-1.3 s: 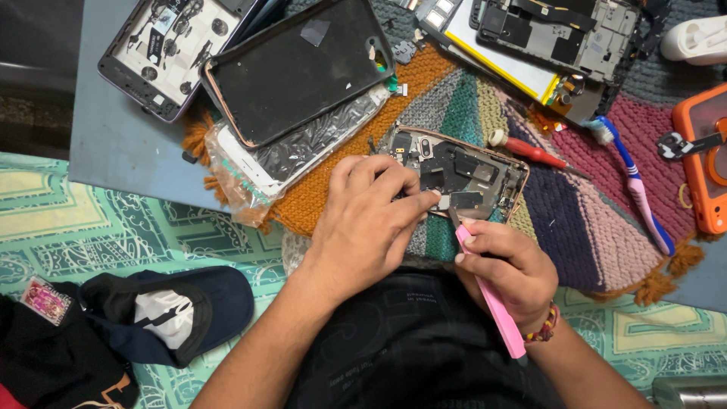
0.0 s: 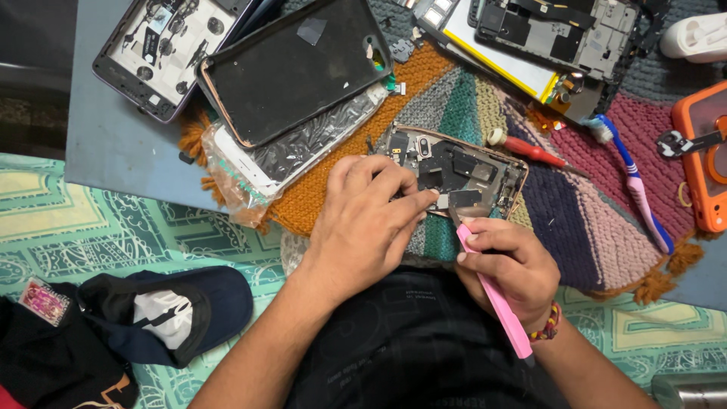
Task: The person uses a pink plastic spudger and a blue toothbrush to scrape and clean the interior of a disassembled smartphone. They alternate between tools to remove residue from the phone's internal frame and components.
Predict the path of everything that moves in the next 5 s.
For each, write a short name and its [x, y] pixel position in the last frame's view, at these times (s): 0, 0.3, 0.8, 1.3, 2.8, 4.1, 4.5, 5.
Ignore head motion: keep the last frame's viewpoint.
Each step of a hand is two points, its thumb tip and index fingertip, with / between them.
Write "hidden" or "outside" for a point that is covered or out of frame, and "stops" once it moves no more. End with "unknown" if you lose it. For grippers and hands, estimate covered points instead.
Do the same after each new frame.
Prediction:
pink plastic cutter tool: [495, 292] [492, 292] [497, 295] [536, 277] [626, 218] [611, 186] stops
blue and pink toothbrush: [635, 184] [635, 184] [635, 184] [635, 184] [635, 184] [521, 218] [526, 220] [524, 213]
left hand: [418, 216]/[433, 195] [418, 217]/[433, 195] [419, 216]/[434, 195] [419, 217]/[435, 194] [430, 214]/[447, 186] [425, 210]/[425, 180] stops
right hand: [453, 256]/[464, 259] [452, 255]/[461, 258] [455, 256]/[467, 262] [482, 242]/[500, 243] [574, 218]/[571, 224] [539, 255]/[515, 217] [545, 250]/[517, 216] [548, 243]/[520, 207]

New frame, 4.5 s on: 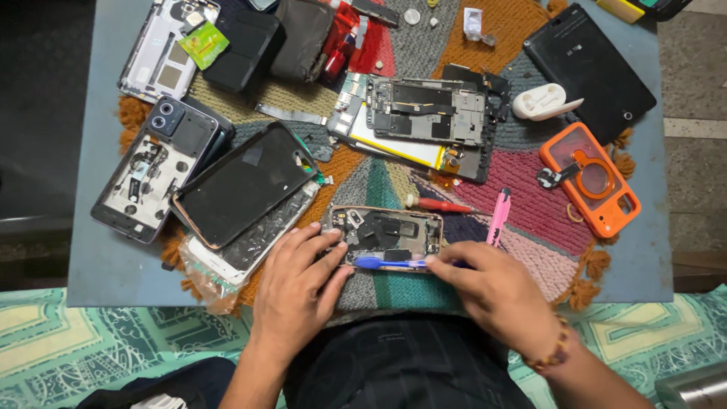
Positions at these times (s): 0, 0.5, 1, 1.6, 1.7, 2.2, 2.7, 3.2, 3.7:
pink plastic cutter tool: [498, 223] [498, 223] [498, 223] [498, 223] [498, 223] [498, 223] [498, 223] [498, 223] [489, 241]
blue and pink toothbrush: [421, 265] [417, 259] [425, 258] [426, 248] [442, 249] [499, 223] [518, 215] [509, 216] [509, 216]
left hand: [350, 271]/[342, 246] [350, 269]/[344, 245] [343, 267]/[338, 245] [342, 265]/[337, 243] [342, 265]/[337, 243] [351, 270]/[349, 244] [355, 268]/[349, 241] [352, 278]/[364, 261] [354, 273]/[357, 254]
right hand: [461, 287]/[427, 263] [459, 281]/[423, 255] [452, 282]/[428, 257] [458, 276]/[439, 249] [463, 272]/[452, 247] [508, 246]/[515, 226] [512, 242]/[527, 228] [467, 257]/[481, 242] [475, 259]/[495, 226]

